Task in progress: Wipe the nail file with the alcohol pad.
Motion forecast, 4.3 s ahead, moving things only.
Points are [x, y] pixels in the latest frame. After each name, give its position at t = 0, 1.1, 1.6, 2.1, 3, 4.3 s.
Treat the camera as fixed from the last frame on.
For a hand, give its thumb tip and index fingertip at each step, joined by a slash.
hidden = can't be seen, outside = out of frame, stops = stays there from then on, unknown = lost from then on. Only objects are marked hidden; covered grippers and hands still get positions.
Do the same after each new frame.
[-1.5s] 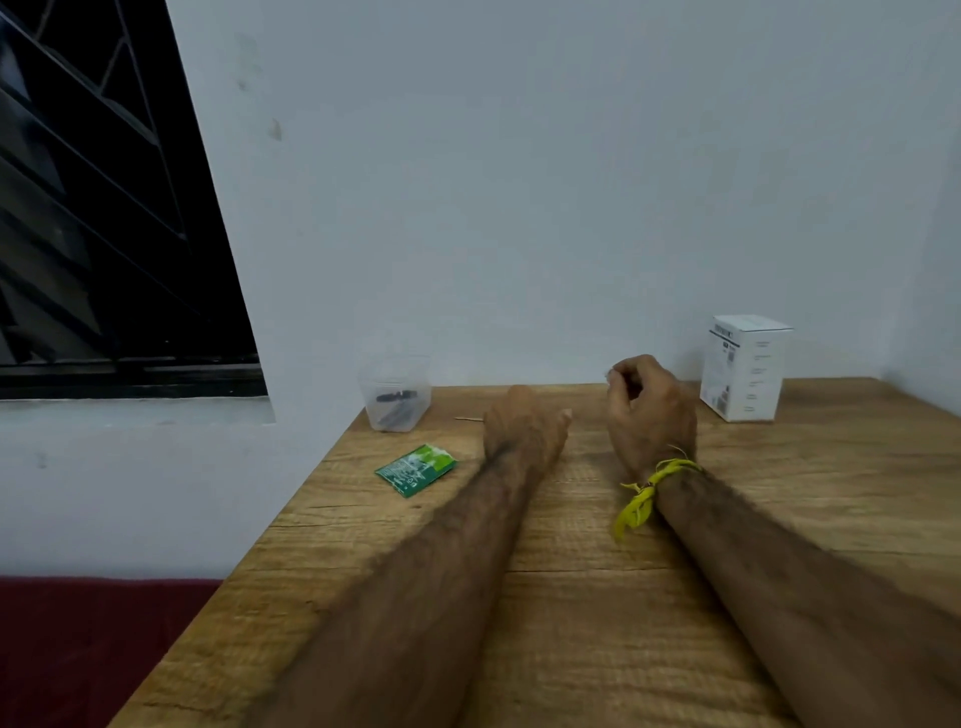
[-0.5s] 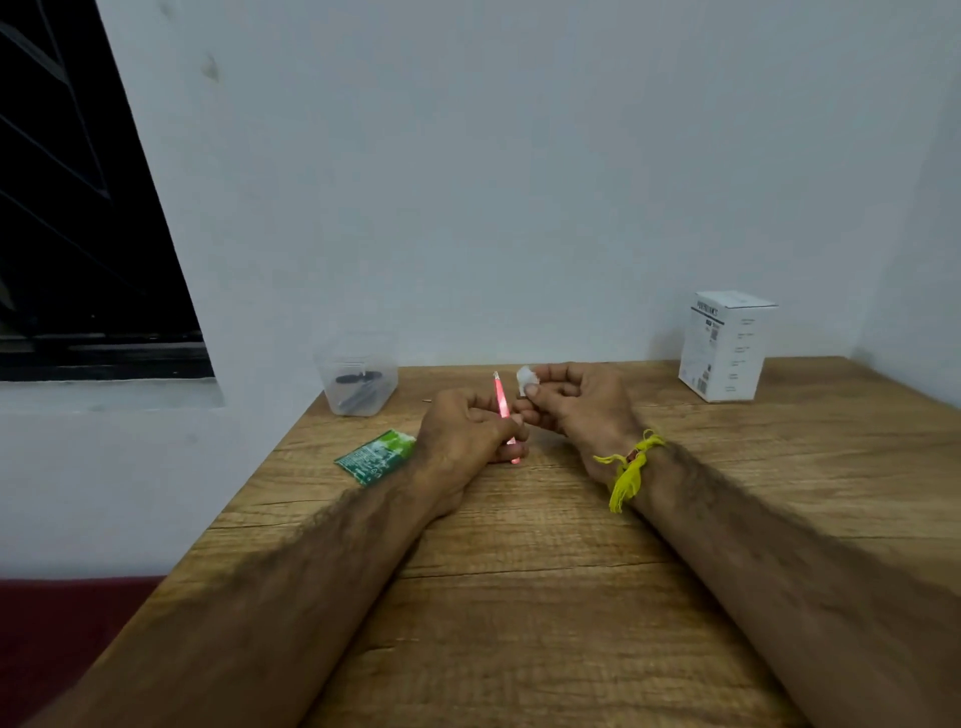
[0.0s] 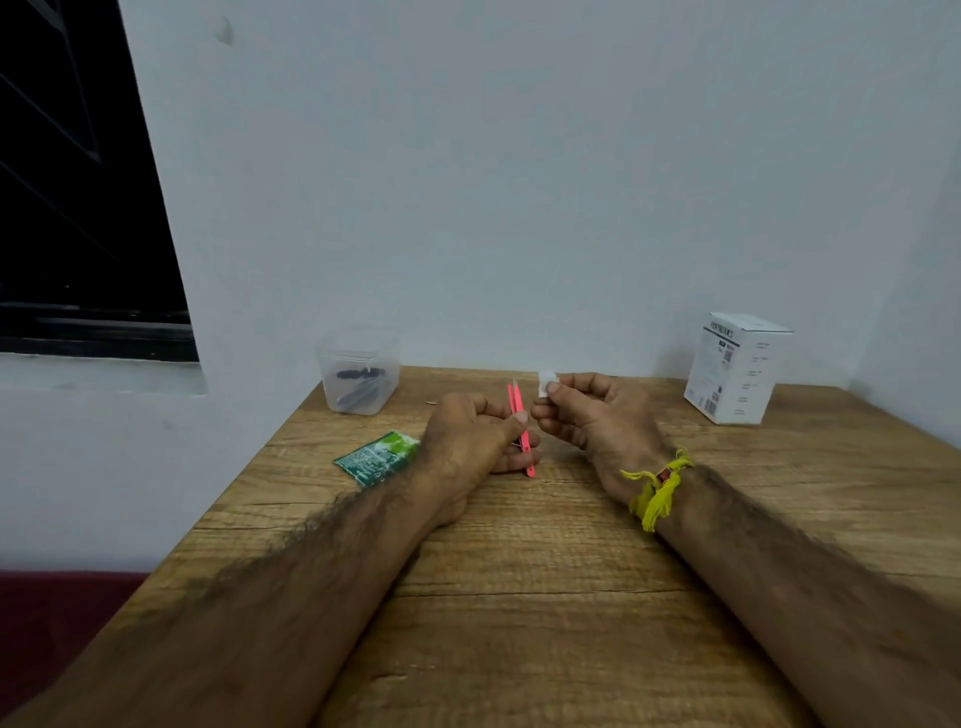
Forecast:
white alcohol pad: [547, 383] [549, 390] [530, 400] [527, 386] [527, 389] hidden
right hand: [546, 388]/[548, 387] [547, 396]/[553, 385] [533, 402]/[536, 405] [531, 385]/[533, 391] [529, 391]/[531, 390] [528, 392]/[522, 394]

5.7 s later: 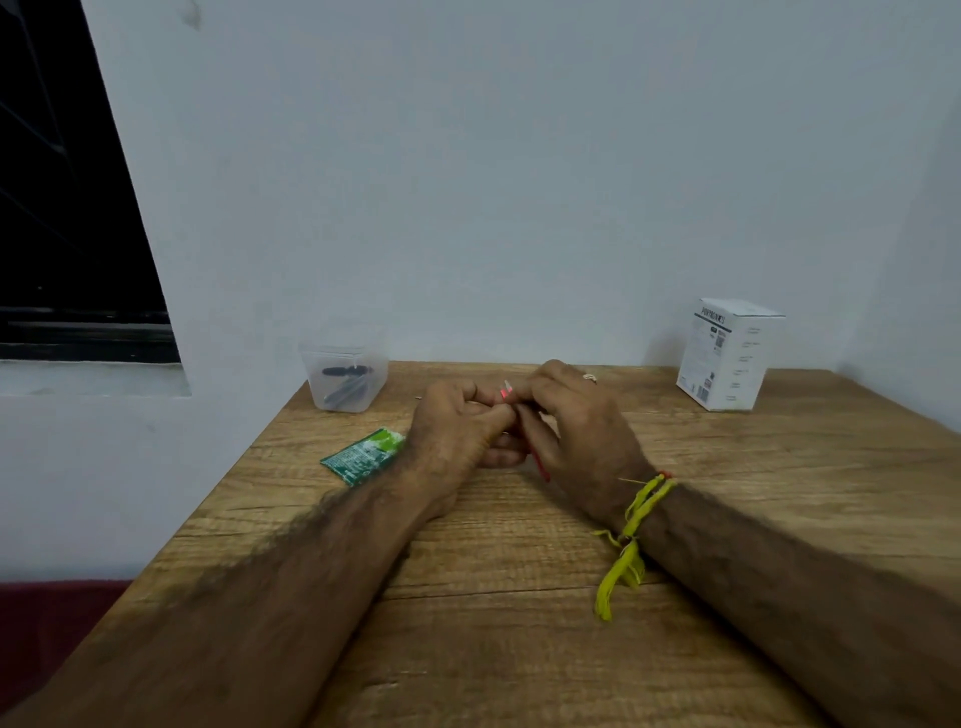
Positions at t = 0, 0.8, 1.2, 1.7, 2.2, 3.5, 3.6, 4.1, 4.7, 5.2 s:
right hand: [522, 402]/[515, 399] [526, 400]/[522, 398] [524, 400]/[518, 401] [532, 410]/[520, 403] [531, 420]/[519, 411] [538, 436]/[531, 432] [538, 439]/[528, 436] [543, 454]/[534, 452] [547, 461]/[537, 459] [550, 469]/[541, 469]

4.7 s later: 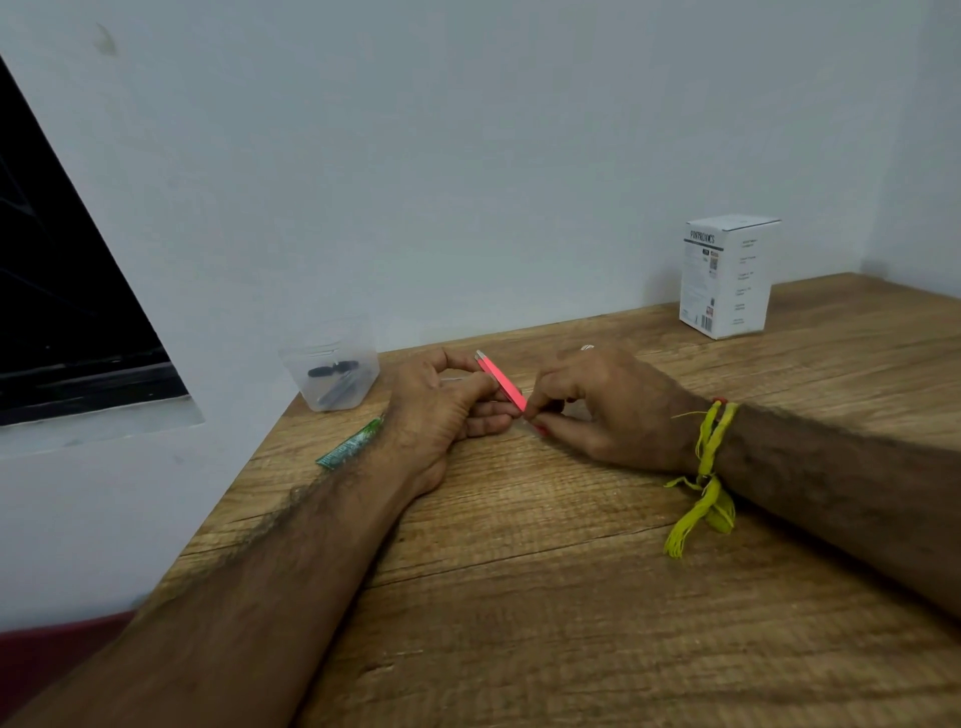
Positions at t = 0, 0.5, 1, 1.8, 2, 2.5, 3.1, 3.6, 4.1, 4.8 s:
pink tweezers: [514, 395] [510, 392] [507, 391] [507, 387] [513, 387] [522, 390] [544, 404] stops
white alcohol pad: hidden hidden [538, 433] [536, 378] [529, 389] [543, 352] [534, 345] [529, 359] [530, 361] [525, 376]
left hand: [501, 385]/[488, 370] [499, 384]/[485, 370] [495, 382]/[483, 370] [501, 382]/[483, 366] [503, 376]/[498, 366] [518, 361]/[518, 361] [536, 377]/[539, 370] [535, 380]/[538, 377] [530, 382]/[533, 378] [525, 386]/[524, 382]
right hand: [538, 422]/[528, 422] [543, 429]/[534, 431] [544, 432]/[532, 434] [538, 375]/[536, 377] [530, 385]/[527, 383] [546, 346]/[546, 349] [542, 344]/[540, 344] [532, 355]/[532, 354] [533, 362]/[526, 359] [531, 378]/[522, 372]

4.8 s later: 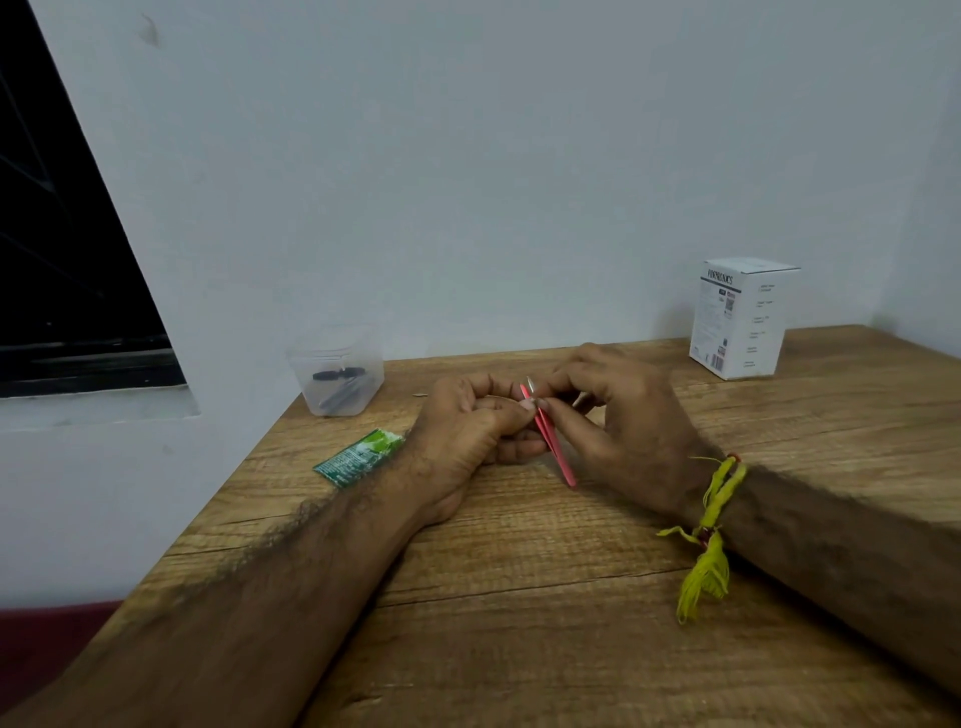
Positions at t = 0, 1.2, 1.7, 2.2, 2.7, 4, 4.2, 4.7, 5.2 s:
pink tweezers: [550, 434] [544, 428] [539, 429] [538, 426] [535, 426] stops
white alcohol pad: [536, 401] [535, 413] [532, 423] [531, 417] [533, 423] [539, 450] [537, 459] [544, 462] [552, 468]
left hand: [534, 411]/[533, 406] [528, 406]/[525, 401] [523, 407]/[523, 402] [522, 407]/[519, 401] stops
right hand: [542, 403]/[534, 396] [543, 418]/[532, 410] [544, 425]/[532, 420] [542, 427]/[532, 417] [544, 429]/[541, 428] [550, 454]/[550, 452] [549, 460]/[549, 456] [555, 465]/[555, 464] [561, 469]/[559, 467]

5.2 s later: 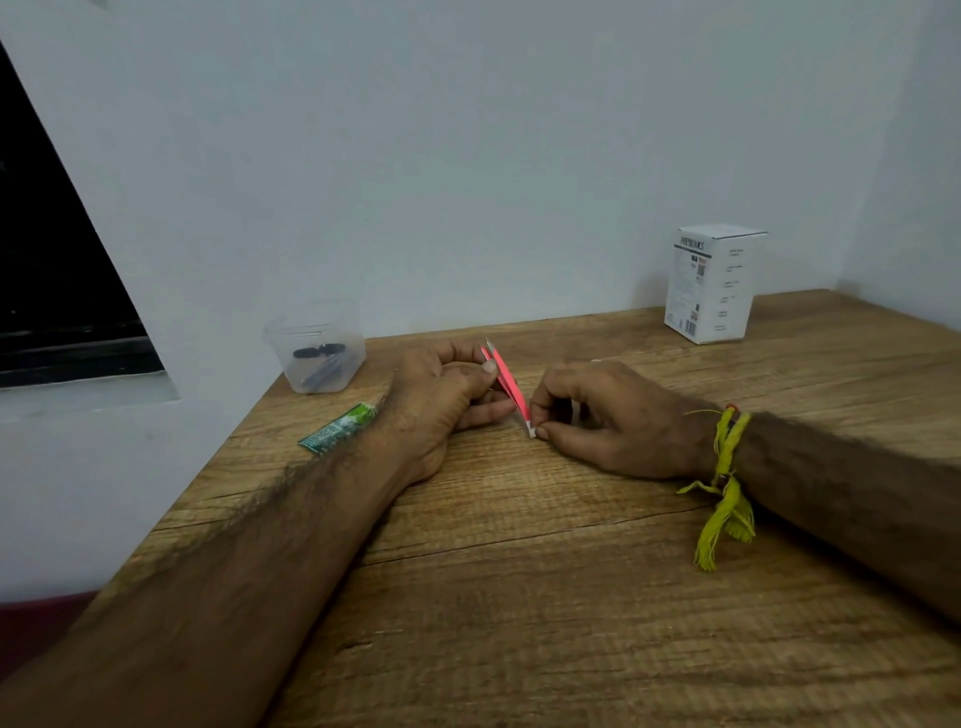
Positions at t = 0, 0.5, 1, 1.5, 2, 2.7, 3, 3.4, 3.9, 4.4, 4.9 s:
pink tweezers: [510, 387] [512, 388] [510, 390] [537, 389] [545, 391] [542, 392] [545, 390] [540, 385] [548, 378] [540, 371] [537, 369]
white alcohol pad: [532, 431] [541, 399] [563, 369] [559, 361] [564, 342] [556, 344] [552, 347] [542, 354] [546, 352] [535, 364] [529, 373]
left hand: [495, 371]/[495, 363] [498, 370]/[499, 361] [491, 374]/[504, 368] [542, 386]/[523, 356] [548, 390]/[542, 370] [556, 396]/[542, 381] [557, 395]/[546, 385] [552, 387]/[539, 384] [547, 405]/[537, 380] [544, 394]/[525, 360] [537, 395]/[517, 358]
right hand: [541, 431]/[538, 430] [548, 396]/[552, 400] [568, 366]/[566, 369] [564, 360]/[558, 355] [564, 341]/[558, 341] [559, 345]/[544, 352] [557, 346]/[543, 353] [552, 352]/[535, 357] [556, 352]/[541, 355] [548, 362]/[535, 367] [542, 372]/[534, 379]

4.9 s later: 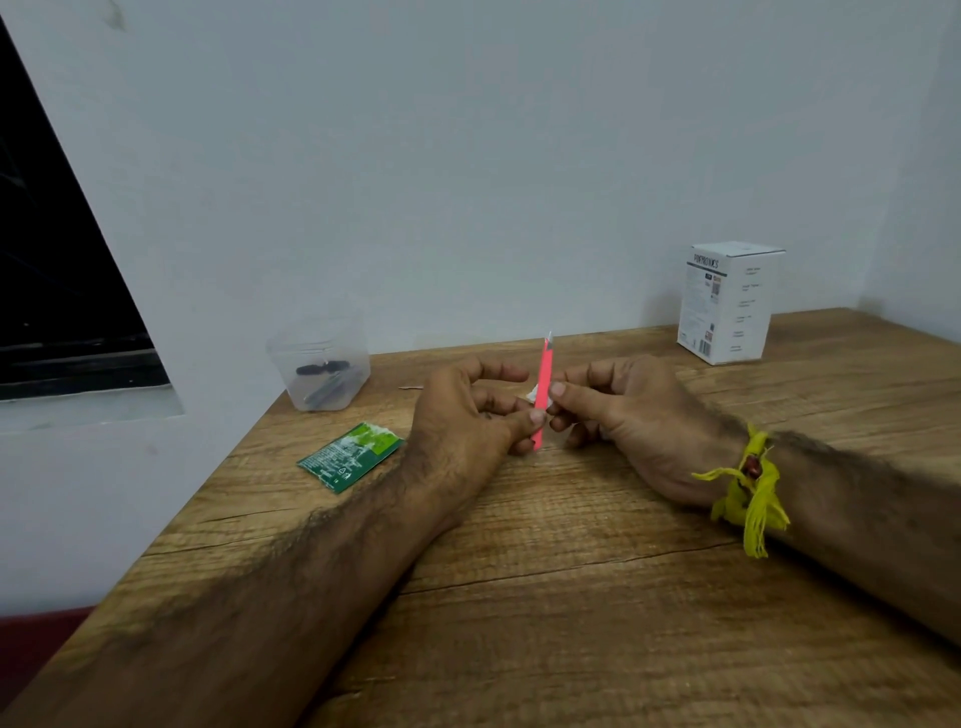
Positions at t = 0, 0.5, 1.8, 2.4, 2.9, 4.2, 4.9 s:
white alcohol pad: [536, 395] [540, 389] [573, 361] [570, 356] [561, 358] [556, 356] [538, 373]
left hand: [543, 418]/[524, 378] [549, 419]/[532, 380] [532, 388]/[548, 387] [543, 395]/[558, 395] [541, 394]/[555, 404] [554, 429]/[552, 403] [551, 423]/[538, 383]
right hand: [549, 394]/[541, 401] [553, 386]/[545, 389] [578, 364]/[572, 360] [571, 358]/[566, 360] [564, 361]/[546, 366] [561, 360]/[545, 364] [550, 373]/[535, 377]

